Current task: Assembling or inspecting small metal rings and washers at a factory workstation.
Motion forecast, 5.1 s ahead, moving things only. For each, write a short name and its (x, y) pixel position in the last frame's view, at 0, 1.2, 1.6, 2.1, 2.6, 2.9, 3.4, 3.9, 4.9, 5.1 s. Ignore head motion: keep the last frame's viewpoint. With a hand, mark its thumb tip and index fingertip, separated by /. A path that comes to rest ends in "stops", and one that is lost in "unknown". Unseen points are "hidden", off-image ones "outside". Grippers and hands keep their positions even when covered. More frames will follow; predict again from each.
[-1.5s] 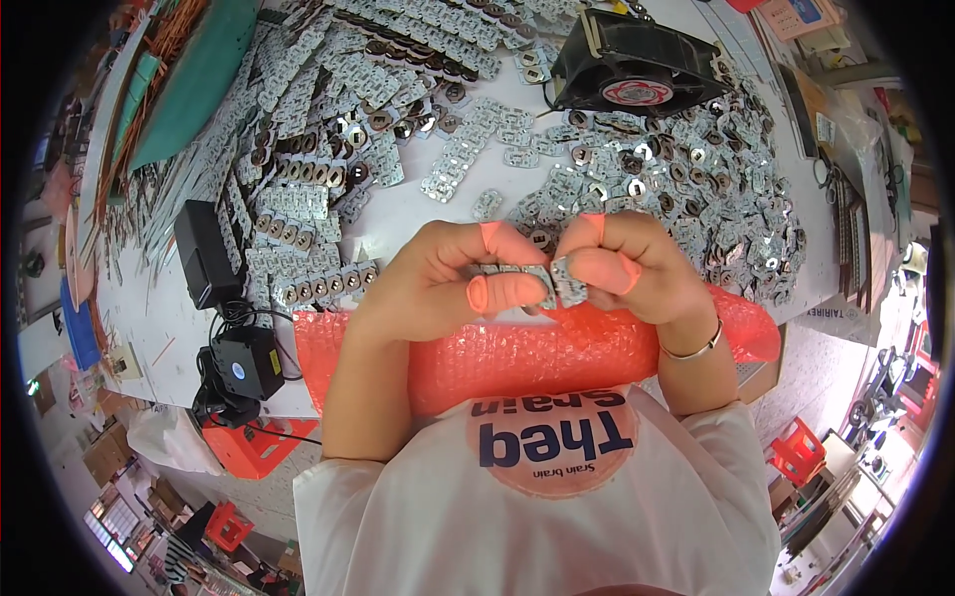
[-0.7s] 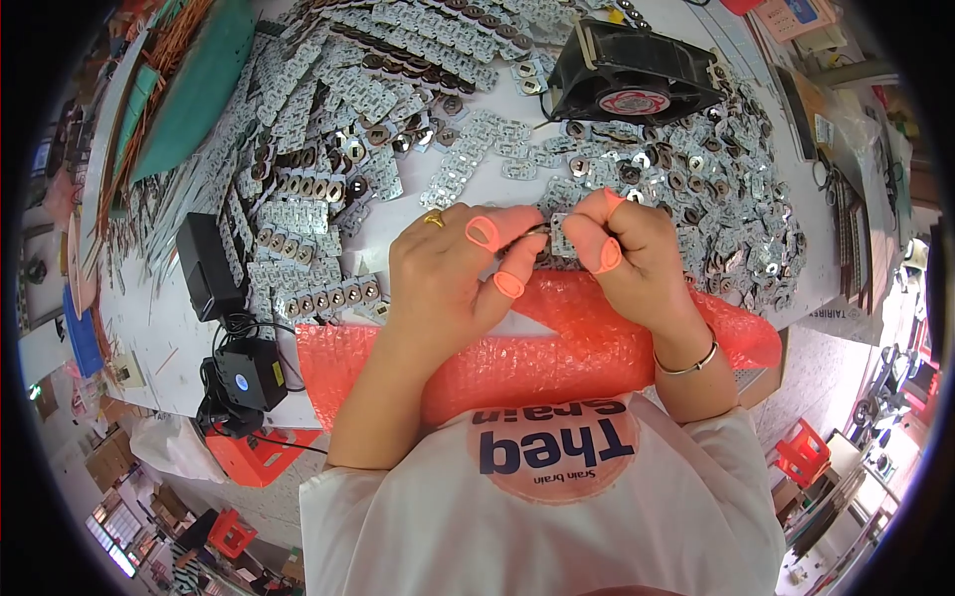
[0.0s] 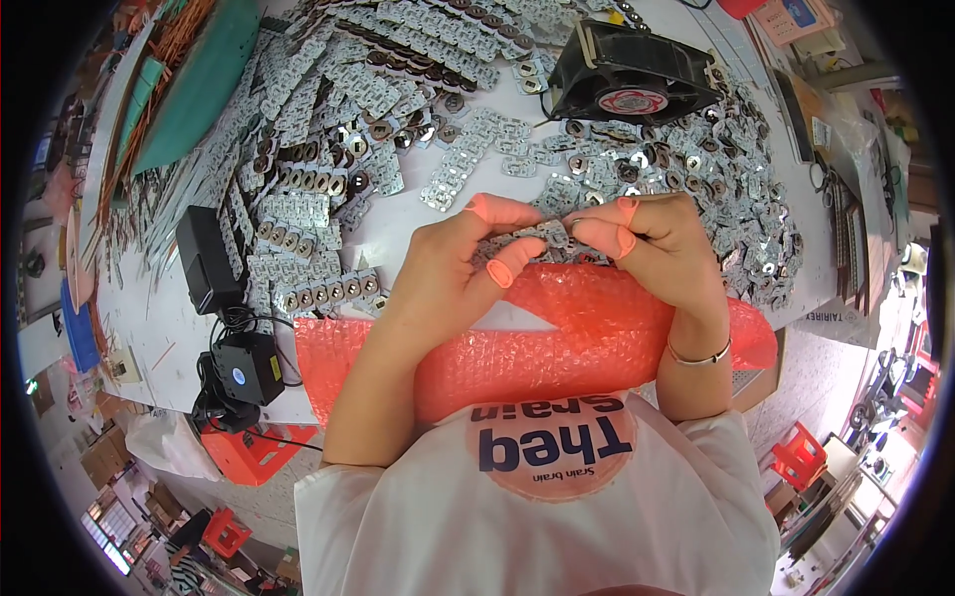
metal plate strip: (525, 237) (522, 234) (538, 234) (526, 236) (523, 262) (530, 234) (545, 228) (545, 224) (526, 242) (520, 244)
left hand: (528, 246)/(527, 220) (527, 241)/(518, 215) (537, 247)/(535, 225) (535, 244)/(533, 216) (534, 267)/(526, 239) (535, 249)/(524, 216) (535, 244)/(532, 222) (532, 239)/(531, 216) (539, 248)/(521, 227) (539, 254)/(525, 231)
right hand: (590, 227)/(582, 219) (583, 216)/(587, 228) (571, 218)/(581, 232) (594, 223)/(592, 221) (574, 240)/(570, 252) (581, 217)/(580, 227) (583, 218)/(581, 224) (584, 217)/(580, 227) (563, 241)/(562, 238) (587, 223)/(577, 244)

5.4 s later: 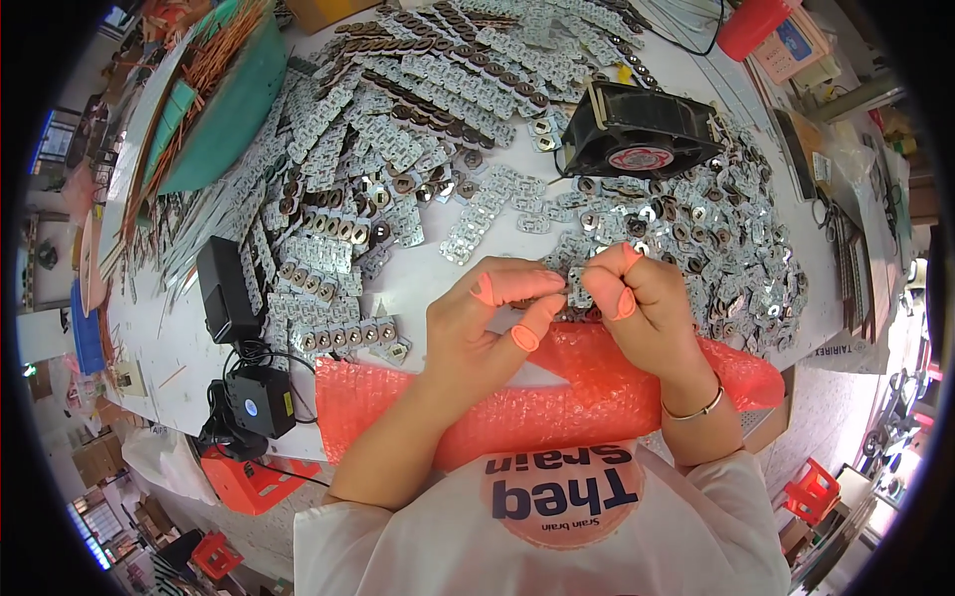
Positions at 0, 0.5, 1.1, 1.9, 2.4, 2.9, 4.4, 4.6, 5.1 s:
metal plate strip: (558, 294) (569, 293) (546, 288) (550, 297) (562, 307) (561, 291) (568, 294) (573, 298) (582, 279)
left hand: (548, 308)/(551, 284) (552, 306)/(552, 284) (553, 304)/(547, 268) (547, 308)/(529, 276) (548, 311)/(542, 283) (546, 302)/(546, 282) (555, 306)/(564, 271) (552, 308)/(565, 273) (563, 313)/(556, 277)
right hand: (592, 277)/(592, 284) (587, 279)/(587, 288) (603, 276)/(598, 276) (590, 291)/(582, 292) (583, 301)/(583, 305) (577, 286)/(582, 293) (583, 287)/(581, 295) (583, 281)/(586, 294) (591, 265)/(591, 280)

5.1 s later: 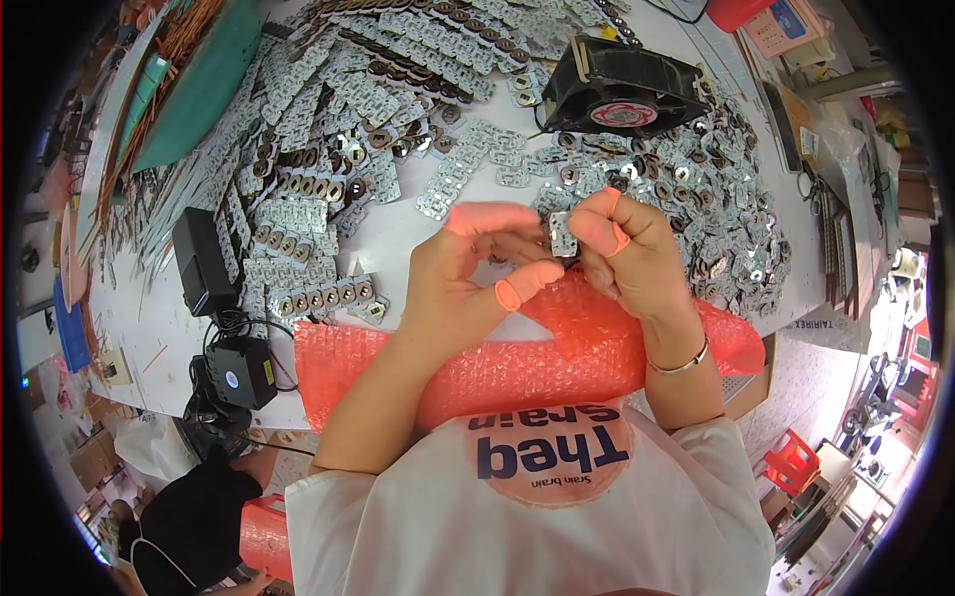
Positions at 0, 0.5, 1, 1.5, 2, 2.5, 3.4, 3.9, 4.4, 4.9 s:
metal plate strip: (563, 234) (606, 203) hidden hidden hidden hidden hidden hidden hidden hidden
short metal plate strip: (507, 149) (507, 149) (504, 165) (501, 182) (537, 196) (588, 229) (563, 228) (534, 210) (562, 236) (566, 220)
left hand: (544, 267)/(536, 230) (547, 255)/(546, 224) (493, 176)/(500, 141) (499, 201)/(494, 166) (534, 206)/(521, 182) (565, 227)/(559, 205) (534, 237)/(533, 213) (524, 224)/(518, 194) (542, 243)/(545, 210) (556, 256)/(543, 208)
right hand: (572, 219)/(572, 235) (612, 193)/(605, 208) (550, 246)/(555, 236) (574, 204)/(564, 205) (589, 206)/(578, 204) (609, 210)/(597, 221) (576, 215)/(577, 230) (585, 212)/(577, 209) (575, 222)/(570, 232) (584, 206)/(575, 222)

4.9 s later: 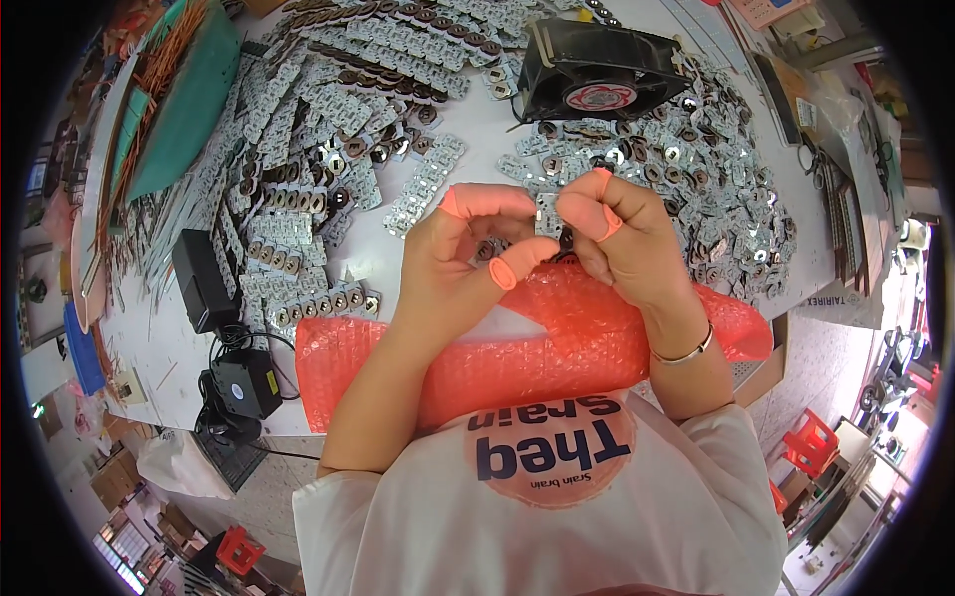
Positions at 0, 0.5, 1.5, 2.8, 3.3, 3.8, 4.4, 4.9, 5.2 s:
long metal plate strip: (422, 183) (450, 201) (508, 241) (540, 226) (540, 225) (542, 206) (495, 257) (508, 255) (519, 228)
left hand: (539, 252)/(521, 205) (483, 208)/(471, 168) (513, 249)/(507, 217) (514, 241)/(518, 222) (523, 235)/(521, 218) (514, 234)/(519, 207) (513, 265)/(504, 240) (525, 265)/(517, 244) (519, 243)/(519, 216)
right hand: (566, 198)/(559, 216) (573, 203)/(559, 206) (545, 246)/(538, 245) (566, 214)/(569, 220) (567, 210)/(566, 221) (573, 204)/(563, 195) (560, 249)/(555, 244) (563, 226)/(562, 246) (562, 213)/(563, 229)

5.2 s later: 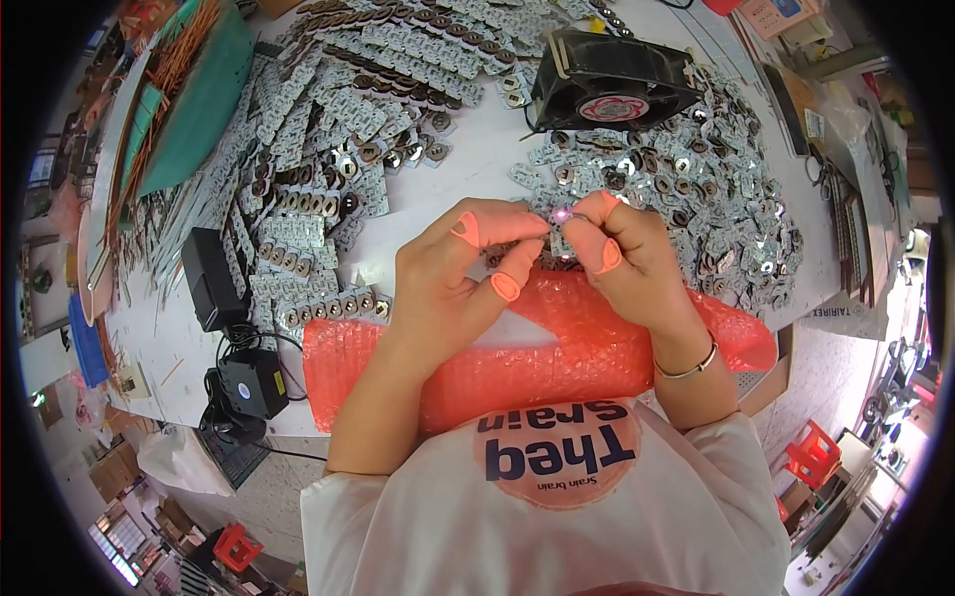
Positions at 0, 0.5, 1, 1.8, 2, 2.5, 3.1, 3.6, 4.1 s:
long metal plate strip: (531, 234) (531, 239) (508, 236) (524, 240) (536, 232) (558, 234) (522, 228) (530, 251) (548, 230)

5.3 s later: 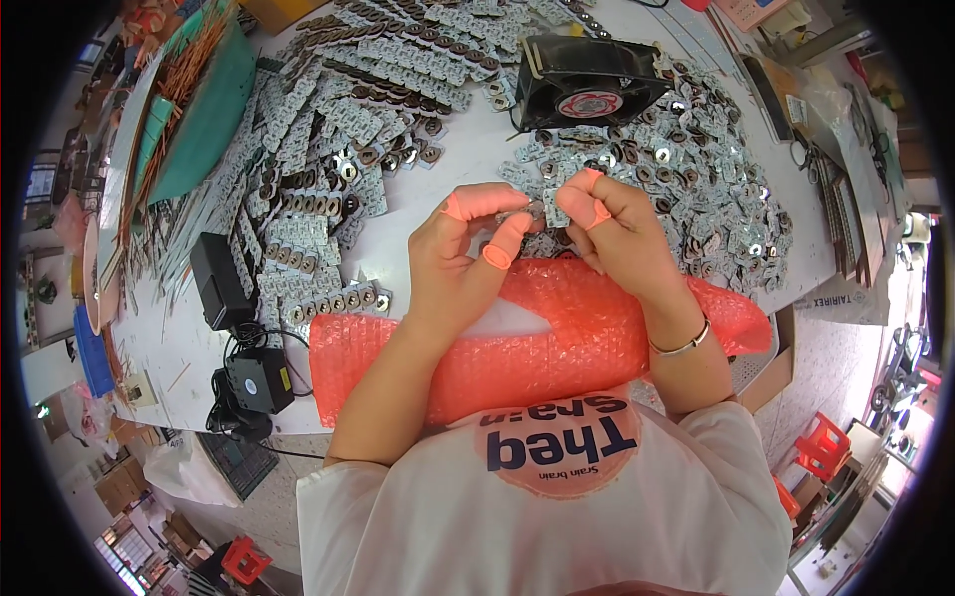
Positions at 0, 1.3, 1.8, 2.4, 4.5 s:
long metal plate strip: (533, 213) (531, 216) (527, 249) (536, 228) (545, 217)
left hand: (520, 222)/(515, 201) (513, 225)/(504, 202) (513, 245)/(507, 225) (516, 237)/(512, 220) (529, 242)/(521, 209)
right hand: (562, 190)/(562, 214) (570, 210)/(558, 208) (544, 236)/(547, 244) (548, 216)/(550, 228) (556, 200)/(553, 221)

